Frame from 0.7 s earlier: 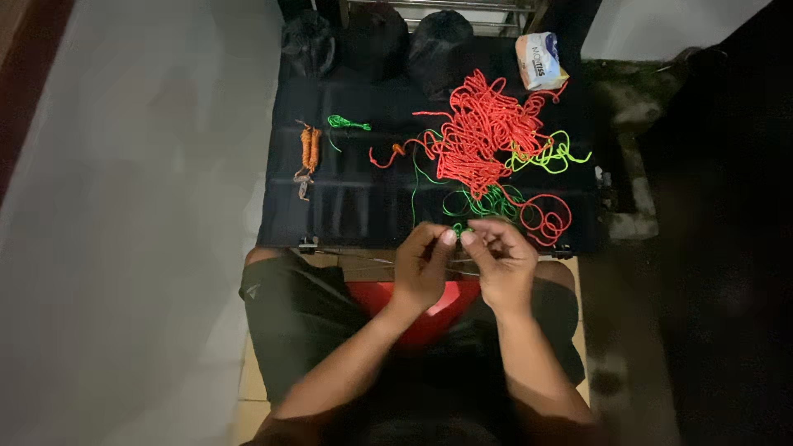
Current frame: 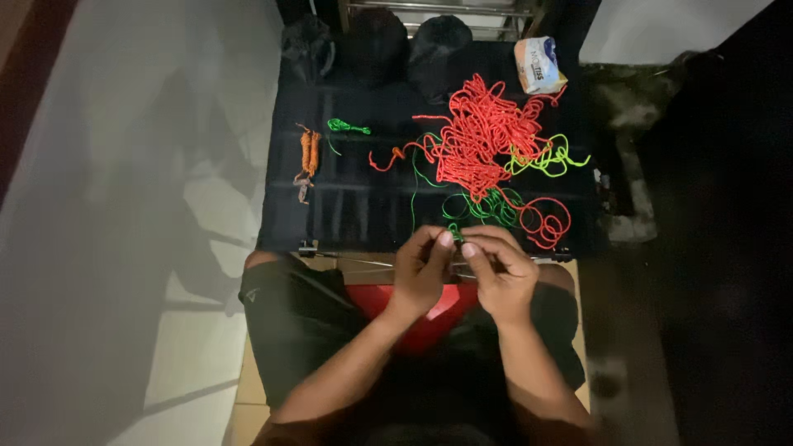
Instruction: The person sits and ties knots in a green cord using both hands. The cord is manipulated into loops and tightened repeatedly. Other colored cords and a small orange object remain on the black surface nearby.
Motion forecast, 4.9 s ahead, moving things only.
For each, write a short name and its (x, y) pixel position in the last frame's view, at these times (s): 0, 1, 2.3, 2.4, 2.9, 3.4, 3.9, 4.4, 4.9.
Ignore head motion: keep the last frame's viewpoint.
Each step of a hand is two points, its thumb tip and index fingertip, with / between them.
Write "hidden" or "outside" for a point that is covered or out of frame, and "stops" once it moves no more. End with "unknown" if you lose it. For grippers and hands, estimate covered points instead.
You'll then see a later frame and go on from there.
green cord: (456, 234) (421, 244) (401, 252) (401, 252) (400, 256) (398, 265) (398, 268) (408, 263) (419, 260)
left hand: (447, 234)/(456, 247) (408, 208)/(422, 221) (365, 198)/(375, 201) (364, 197)/(375, 201) (369, 196)/(382, 201) (379, 200)/(388, 205) (374, 204)/(386, 202) (384, 201)/(393, 206) (391, 200)/(399, 225)
right hand: (463, 244)/(463, 242) (429, 278)/(438, 273) (409, 276)/(410, 282) (409, 277)/(411, 284) (422, 268)/(421, 269) (411, 272)/(408, 265) (409, 271)/(406, 267) (415, 272)/(412, 260) (425, 259)/(423, 260)

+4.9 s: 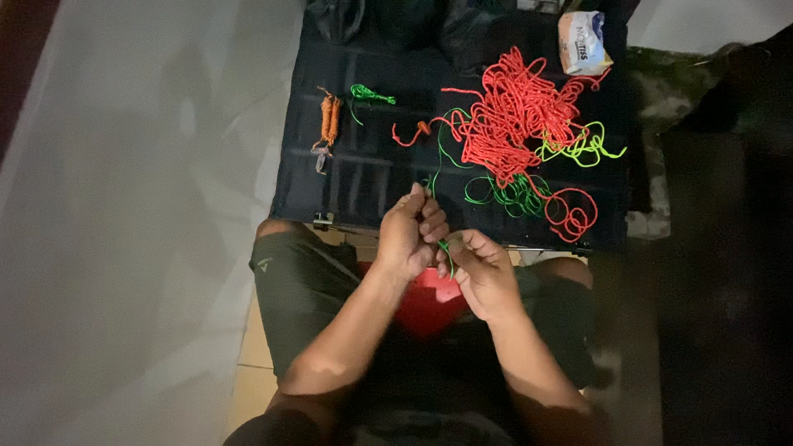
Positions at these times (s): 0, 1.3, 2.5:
green cord: (442, 244) (433, 252) (419, 247)
left hand: (418, 178)/(425, 205) (409, 181)/(415, 191) (399, 179)/(408, 186)
right hand: (449, 243)/(447, 244) (442, 271)/(450, 248) (438, 301)/(436, 297)

